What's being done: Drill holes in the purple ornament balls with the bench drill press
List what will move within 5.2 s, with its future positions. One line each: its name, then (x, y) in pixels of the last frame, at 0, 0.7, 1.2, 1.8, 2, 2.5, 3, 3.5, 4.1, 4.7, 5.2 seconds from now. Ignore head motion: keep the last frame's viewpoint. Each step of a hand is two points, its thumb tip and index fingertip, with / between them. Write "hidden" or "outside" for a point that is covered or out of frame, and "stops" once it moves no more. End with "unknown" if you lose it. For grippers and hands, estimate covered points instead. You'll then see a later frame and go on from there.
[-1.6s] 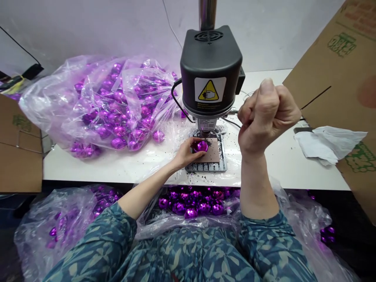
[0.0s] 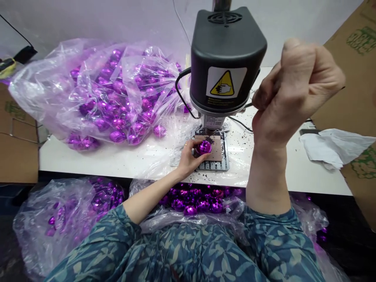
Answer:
shiny purple ornament ball: hidden hidden (180, 113) (195, 144) (193, 140) (204, 139) (207, 142) (209, 142) (261, 154) (335, 172) (336, 179)
drill press feed lever: (248, 105) (249, 100) (249, 101) (249, 106) (248, 107) (250, 107) (250, 109) (249, 109) (255, 110) hidden hidden
right hand: (311, 24)/(281, 90) (300, 35)/(279, 89) (300, 38)/(277, 91) (303, 46)/(276, 95) (304, 48)/(276, 97) (309, 48)/(276, 99) (311, 52)/(278, 103) (319, 54)/(278, 100) (333, 63)/(275, 103) unknown

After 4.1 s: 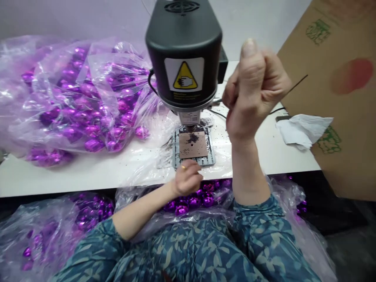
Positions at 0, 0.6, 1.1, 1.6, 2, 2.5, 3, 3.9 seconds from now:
shiny purple ornament ball: (242, 144) (304, 151) (307, 157) (238, 149) (180, 142) (191, 138) stops
drill press feed lever: (219, 100) hidden hidden (231, 108) (218, 107) (218, 105) (214, 105) (213, 109)
left hand: (197, 170)/(198, 173) (276, 172)/(299, 160) (307, 166)/(316, 164) unknown

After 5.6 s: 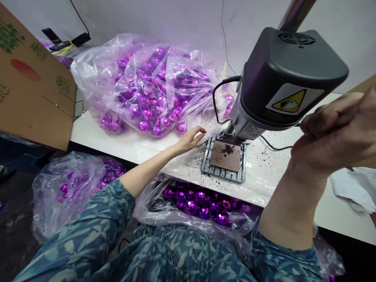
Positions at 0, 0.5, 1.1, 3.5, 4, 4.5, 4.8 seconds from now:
large translucent plastic bag of purple balls: (150, 88) (150, 88) (148, 88) (149, 76) (160, 90) stops
left hand: (203, 136)/(206, 135) (185, 130)/(184, 125) (181, 107)/(170, 93) (85, 6)/(72, 4) (151, 115)/(146, 91) unknown

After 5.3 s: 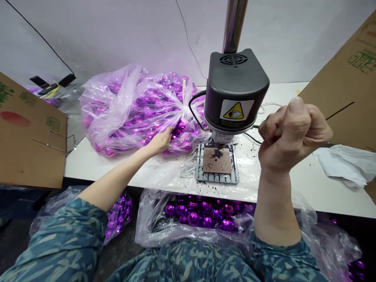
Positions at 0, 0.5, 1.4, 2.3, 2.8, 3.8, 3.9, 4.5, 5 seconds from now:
shiny purple ornament ball: hidden hidden (191, 141) (206, 152) (213, 154) (217, 157) stops
drill press feed lever: (256, 127) (256, 127) (256, 128) (253, 131) (254, 131) (253, 134) (252, 133) (250, 136) (252, 133)
left hand: (174, 138)/(175, 131) (179, 140)/(176, 123) (192, 149)/(194, 140) (209, 157)/(202, 147) (216, 162)/(211, 148) (222, 164)/(215, 151) stops
right hand: (299, 102)/(275, 135) (297, 102)/(276, 135) (299, 100)/(278, 135) (297, 103)/(280, 136) (299, 107)/(283, 137) (288, 124)/(280, 152) (283, 129)/(279, 155) (266, 150)/(269, 165) (281, 122)/(274, 150)

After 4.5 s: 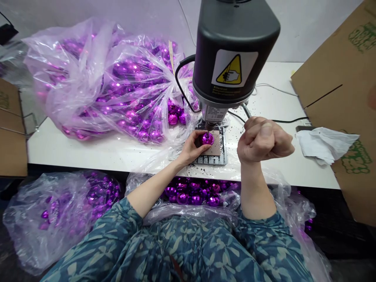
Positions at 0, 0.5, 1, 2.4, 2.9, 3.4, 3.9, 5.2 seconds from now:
shiny purple ornament ball: hidden hidden hidden (174, 122) (174, 122) (174, 122) (174, 122) (194, 134)
drill press feed lever: (246, 111) (250, 105) (251, 102) (254, 103) (253, 104) (248, 111) (249, 107) (253, 101)
left hand: (212, 145)/(206, 133) (212, 145)/(205, 135) (192, 152)/(195, 149) (205, 142)/(201, 130) (210, 147)/(207, 132) (210, 147)/(206, 132) (210, 146)/(206, 133) (188, 122)/(194, 125)
right hand: (263, 126)/(262, 144) (290, 87)/(271, 126) (318, 50)/(281, 106) (339, 59)/(284, 106) (303, 71)/(280, 118) (268, 120)/(266, 142) (280, 105)/(270, 134) (319, 46)/(284, 100)

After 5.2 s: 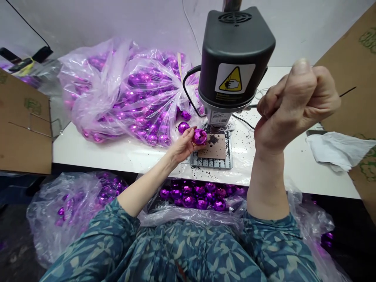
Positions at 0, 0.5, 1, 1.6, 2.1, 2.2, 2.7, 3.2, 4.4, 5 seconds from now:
shiny purple ornament ball: (200, 137) (206, 136) (213, 142) (214, 142) (214, 143) (213, 143) (206, 147) (217, 207) hidden hidden
shiny purple ornament ball: (183, 128) (183, 128) (183, 128) (183, 128) (183, 128) (183, 128) (183, 128) (180, 127) (212, 143) (214, 142)
drill press feed lever: (253, 106) (254, 107) (254, 108) (252, 112) (250, 115) (249, 118) (254, 104) (253, 103) (255, 106) (252, 111)
left hand: (194, 126)/(200, 129) (207, 139)/(204, 130) (214, 149)/(210, 136) (215, 150)/(211, 136) (215, 151)/(211, 137) (215, 151)/(211, 137) (212, 158)/(208, 146) (186, 132)/(189, 123) (216, 149)/(212, 135) (216, 150)/(212, 137)
right hand: (308, 58)/(283, 105) (319, 64)/(285, 108) (328, 67)/(284, 112) (284, 109)/(273, 136) (264, 132)/(265, 148) (261, 133)/(264, 150) (312, 44)/(289, 91) (324, 39)/(286, 89) (312, 49)/(289, 91) (285, 105)/(276, 136)

